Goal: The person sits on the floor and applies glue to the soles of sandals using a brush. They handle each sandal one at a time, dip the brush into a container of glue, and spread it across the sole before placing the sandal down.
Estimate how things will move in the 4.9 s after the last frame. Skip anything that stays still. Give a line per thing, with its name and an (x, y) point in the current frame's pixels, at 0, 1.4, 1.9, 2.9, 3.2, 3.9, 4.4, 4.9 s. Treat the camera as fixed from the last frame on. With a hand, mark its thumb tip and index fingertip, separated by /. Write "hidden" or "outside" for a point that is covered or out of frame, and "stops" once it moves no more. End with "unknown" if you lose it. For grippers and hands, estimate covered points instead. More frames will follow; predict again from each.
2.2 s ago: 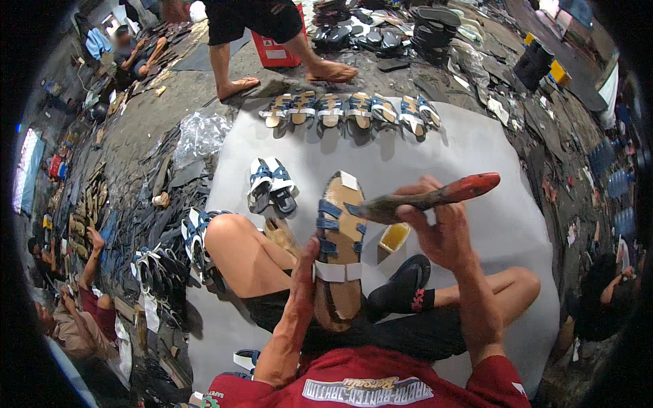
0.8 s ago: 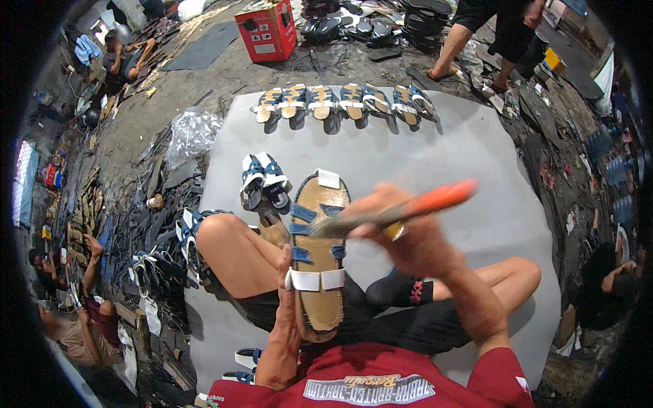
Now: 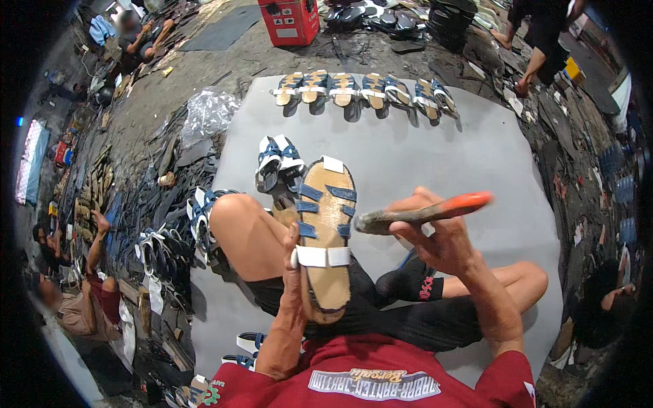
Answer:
glue brush with orange-tipped handle: (423, 214) (416, 197) (421, 215) (413, 208) (385, 201) (386, 221) (417, 214) (393, 223)
blue and white strapped sandal: (326, 235) (312, 201) (312, 198) (327, 203) (351, 209) (331, 209) (314, 205) (311, 193)
wooden shoe last: (322, 315) (311, 263) (312, 266) (321, 284) (337, 291) (319, 290) (318, 272) (321, 259)
left hand: (294, 226)/(331, 220) (274, 203)/(306, 193) (276, 202)/(318, 192) (296, 209)/(328, 197) (311, 216)/(337, 207) (288, 215)/(319, 205) (278, 207)/(311, 198) (281, 205)/(306, 193)
right hand: (380, 237)/(373, 220) (409, 198)/(417, 208) (423, 205)/(418, 217) (394, 225)/(394, 214) (356, 229)/(354, 211) (360, 242)/(358, 225) (374, 238)/(370, 223) (373, 240)/(370, 234)

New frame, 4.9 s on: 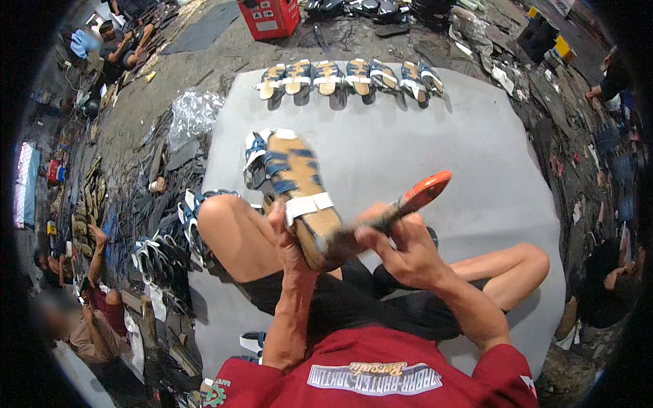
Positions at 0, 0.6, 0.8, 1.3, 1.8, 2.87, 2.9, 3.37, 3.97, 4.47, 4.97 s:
glue brush with orange-tipped handle: (386, 217) (421, 203) (408, 203) (422, 201) stops
blue and white strapped sandal: (299, 192) (290, 186) (284, 189) (309, 193) (365, 89) (400, 66) stops
blue and white strapped sandal: (255, 158) (255, 158) (255, 158) (255, 158) (255, 158) (255, 158) (260, 133) (238, 135) (133, 173) (177, 188) (208, 155)
wooden shoe last: (315, 258) (307, 248) (307, 239) (365, 228) (394, 224) (458, 175) (458, 179) (366, 202) (346, 180) (334, 189) (334, 189)
wooden shoe last: (284, 208) (284, 208) (284, 208) (284, 208) (284, 208) (284, 208) (284, 208) (284, 208) (284, 208) (285, 211) (296, 224)
left hand: (269, 206)/(295, 191) (262, 203)/(283, 185) (262, 204)/(282, 188) (281, 210)/(289, 197) (340, 91)/(339, 90) (276, 149)/(263, 154) (270, 158)/(256, 164) (263, 160)/(261, 160) (219, 199)/(207, 191) (244, 233)/(218, 206) (274, 224)/(263, 208)
right hand: (367, 236)/(363, 229) (419, 198)/(421, 207) (409, 197)/(423, 187) (360, 238)/(358, 209) (412, 240)/(413, 228) (477, 209)/(433, 217) (482, 208)/(433, 215) (379, 228)/(381, 198) (351, 198)/(359, 173) (295, 237)/(300, 211) (338, 250)/(333, 200)

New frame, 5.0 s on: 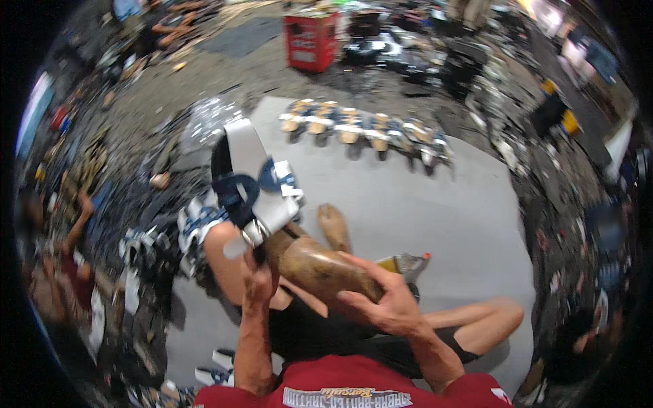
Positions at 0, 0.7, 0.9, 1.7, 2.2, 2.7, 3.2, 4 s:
glue brush with orange-tipped handle: (412, 263) (412, 263) (412, 263) (412, 263) (410, 260) (421, 245) (393, 261) (418, 255)
blue and white strapped sandal: (253, 191) (273, 246) (260, 244) (318, 283) (356, 319) (343, 315) (333, 315) (331, 295)
wooden shoe last: (321, 270) (310, 278) (296, 271) (358, 317) hidden hidden hidden hidden
left hand: (279, 257)/(271, 240) (263, 262)/(282, 242) (259, 266)/(269, 247) (274, 263)/(307, 236) (338, 299)/(360, 291) (308, 286)/(335, 285) (288, 288)/(332, 286) (293, 265)/(333, 265)
right hand: (344, 294)/(345, 251) (301, 281)/(316, 248) (288, 282)/(292, 240) (354, 280)/(336, 278) (425, 254)/(417, 260) (412, 249)/(410, 252) (394, 270)/(391, 260) (423, 248)/(413, 254)

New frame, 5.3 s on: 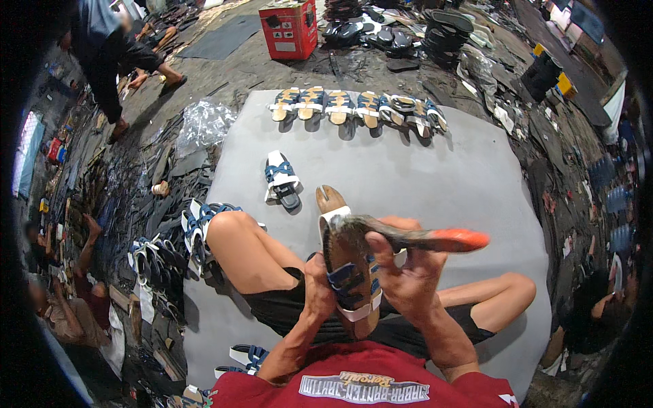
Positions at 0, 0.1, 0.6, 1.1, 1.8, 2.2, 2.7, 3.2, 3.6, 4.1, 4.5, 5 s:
glue brush with orange-tipped handle: (408, 237) (410, 218) (432, 203) (358, 249) (415, 217) (397, 239) (418, 231) (425, 223) (405, 227) (404, 219) (415, 222) (411, 222)
blue and white strapped sandal: (350, 270) (345, 273) (340, 277) (352, 291) (316, 282) (337, 273) (311, 256) (325, 259) (354, 265) (334, 268) (347, 252) (347, 249)
wooden shoe last: (359, 326) (358, 329) (349, 337) (336, 336) (320, 355) (352, 327) (318, 325) (324, 338) (343, 325) (320, 352) (345, 316) (342, 313)
left hand: (309, 255)/(341, 248) (303, 258)/(335, 245) (298, 256)/(332, 246) (333, 248)/(355, 253) (286, 252)/(333, 255) (307, 260)/(335, 253) (276, 253)/(324, 242) (286, 253)/(333, 251) (327, 258)/(349, 253) (306, 261)/(338, 255) (346, 260)/(339, 239) (341, 253)/(335, 235)
right hand: (376, 236)/(383, 223) (381, 222)/(389, 210) (392, 211)/(395, 201) (345, 262)/(340, 247) (406, 230)/(402, 220) (397, 246)/(393, 238) (409, 239)/(416, 242) (424, 218)/(413, 226) (367, 240)/(364, 224) (378, 232)/(375, 217) (390, 228)/(379, 215) (405, 221)/(393, 212)

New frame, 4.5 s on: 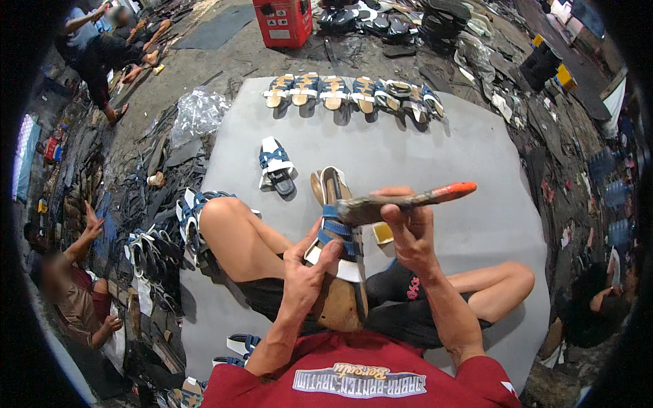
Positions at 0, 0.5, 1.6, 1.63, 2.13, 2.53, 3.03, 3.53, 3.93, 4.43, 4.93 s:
glue brush with orange-tipped handle: (406, 202) (407, 202) (397, 181) (373, 181) (393, 216) (390, 227) (402, 224) (414, 198) (387, 220) (377, 230) (397, 222)
blue and white strapped sandal: (340, 237) (340, 233) (323, 249) (326, 250) (296, 239) (285, 241) (306, 238) (296, 236) (297, 224) (273, 222) (281, 215)
wooden shoe last: (339, 303) (336, 299) (312, 337) (315, 340) (309, 328) (299, 328) (317, 327) (310, 322) (317, 300) (299, 298) (305, 280)
left hand: (338, 244)/(331, 223) (333, 237)/(327, 219) (277, 237)/(316, 233) (286, 237)/(321, 234) (262, 238)/(302, 224) (245, 237)/(298, 220) (263, 237)/(303, 224) (261, 235)/(295, 218) (264, 224)/(294, 213) (233, 225)/(265, 204) (248, 215)/(274, 201)
right hand: (382, 210)/(371, 197) (399, 203)/(386, 195) (364, 209)/(358, 193) (349, 205)/(344, 189) (365, 238)/(360, 221) (363, 245)/(362, 228) (358, 249)/(352, 229) (380, 212)/(373, 202) (347, 237)/(342, 222) (353, 247)/(350, 233) (350, 247)/(345, 230)

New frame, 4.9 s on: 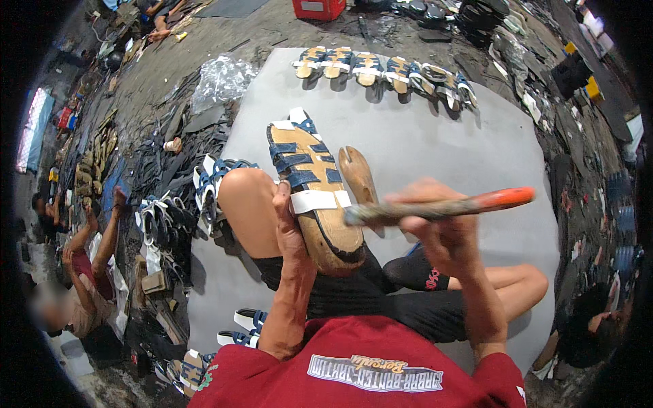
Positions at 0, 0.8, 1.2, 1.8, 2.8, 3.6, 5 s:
glue brush with orange-tipped handle: (439, 209) (475, 163) (447, 195) (439, 209) stops
blue and white strapped sandal: (312, 189) (301, 192) (309, 195) (300, 179) (369, 82) (365, 67) (365, 67)
blue and white strapped sandal: (304, 122) (304, 122) (304, 122) (304, 122) (304, 122) (304, 122) (297, 101)
wooden shoe last: (332, 260) (326, 280) (316, 280) (312, 245) (403, 218) (418, 213) (351, 170)
left hand: (278, 185)/(306, 173) (271, 202)/(314, 169) (276, 194)/(326, 167) (287, 186)/(308, 161) (354, 72)/(351, 69) (373, 52)/(362, 57) (327, 202)/(323, 171)
right hand: (393, 231)/(389, 211) (482, 156)/(469, 156) (451, 189)/(445, 190) (438, 206)/(450, 210) (433, 241)/(431, 227) (457, 233)/(444, 225) (355, 182)/(371, 132)

